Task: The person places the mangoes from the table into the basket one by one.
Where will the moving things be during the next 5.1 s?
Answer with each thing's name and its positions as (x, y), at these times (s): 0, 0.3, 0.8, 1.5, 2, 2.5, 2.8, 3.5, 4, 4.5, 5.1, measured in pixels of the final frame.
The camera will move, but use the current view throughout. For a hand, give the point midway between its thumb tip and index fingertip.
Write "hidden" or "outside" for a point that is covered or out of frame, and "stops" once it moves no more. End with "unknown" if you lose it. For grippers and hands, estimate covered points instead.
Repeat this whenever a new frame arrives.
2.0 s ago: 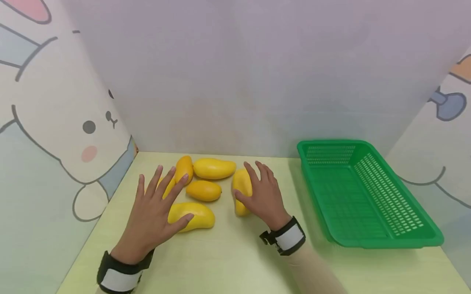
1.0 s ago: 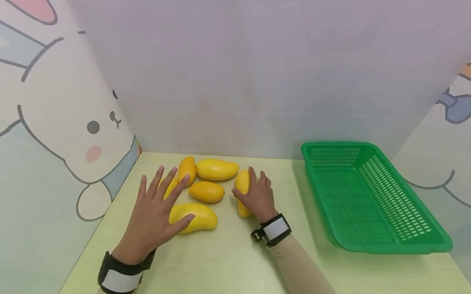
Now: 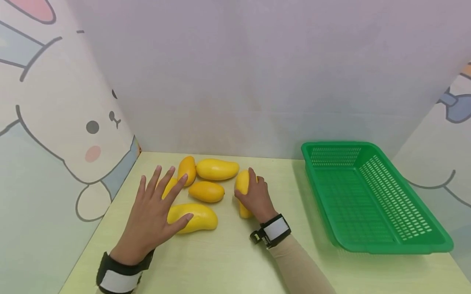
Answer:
large yellow mango: (245, 194) (246, 193) (248, 188) (249, 184) (251, 183) (252, 183) (256, 180) (276, 167) (300, 157) (324, 153) (340, 154)
right hand: (246, 179) (247, 176) (249, 172) (250, 168) (252, 167) (253, 166) (257, 163) (278, 149) (302, 137) (326, 132) (342, 133)

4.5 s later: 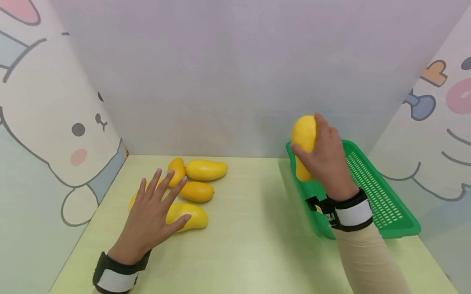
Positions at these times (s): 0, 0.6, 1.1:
large yellow mango: (305, 147) (320, 149) (323, 151)
right hand: (307, 129) (321, 130) (324, 133)

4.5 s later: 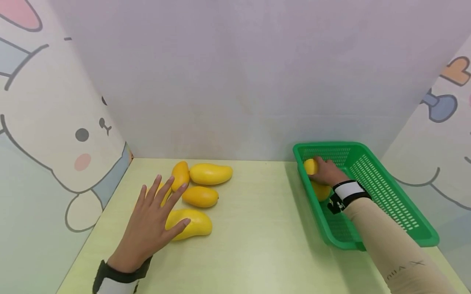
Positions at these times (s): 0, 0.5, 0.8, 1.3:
right hand: (312, 166) (315, 164) (319, 152) (300, 145)

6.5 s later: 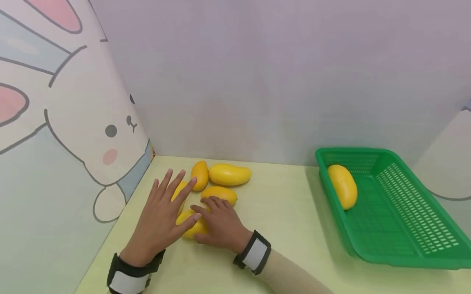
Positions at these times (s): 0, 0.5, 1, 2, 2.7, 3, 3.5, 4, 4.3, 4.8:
large yellow mango: (202, 225) (201, 224) (201, 225) (202, 216) (212, 201) (223, 193) (233, 185) (235, 185) (239, 183) (248, 183)
right hand: (195, 220) (194, 222) (194, 223) (200, 214) (211, 199) (222, 189) (233, 181) (234, 180) (238, 179) (246, 179)

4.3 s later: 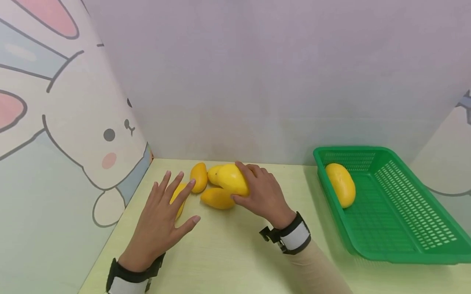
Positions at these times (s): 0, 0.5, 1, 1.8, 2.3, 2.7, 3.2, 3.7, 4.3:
large yellow mango: (238, 184) (247, 183) (253, 182) (264, 182) (279, 181) (295, 181) (316, 176) (333, 172) (345, 168)
right hand: (237, 179) (245, 179) (251, 177) (262, 176) (277, 176) (293, 175) (313, 171) (331, 165) (344, 160)

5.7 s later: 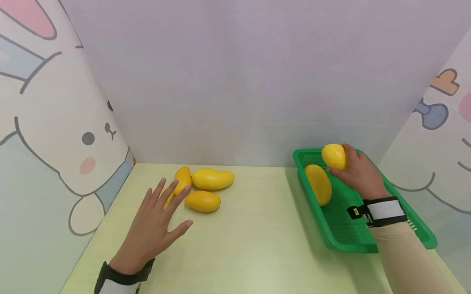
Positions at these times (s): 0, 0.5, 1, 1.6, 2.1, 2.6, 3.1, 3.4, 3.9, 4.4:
large yellow mango: (339, 163) (341, 168) (341, 175) (342, 180) (341, 182) (340, 183) (341, 183) (341, 184) stops
right hand: (339, 158) (339, 163) (339, 169) (341, 174) stops

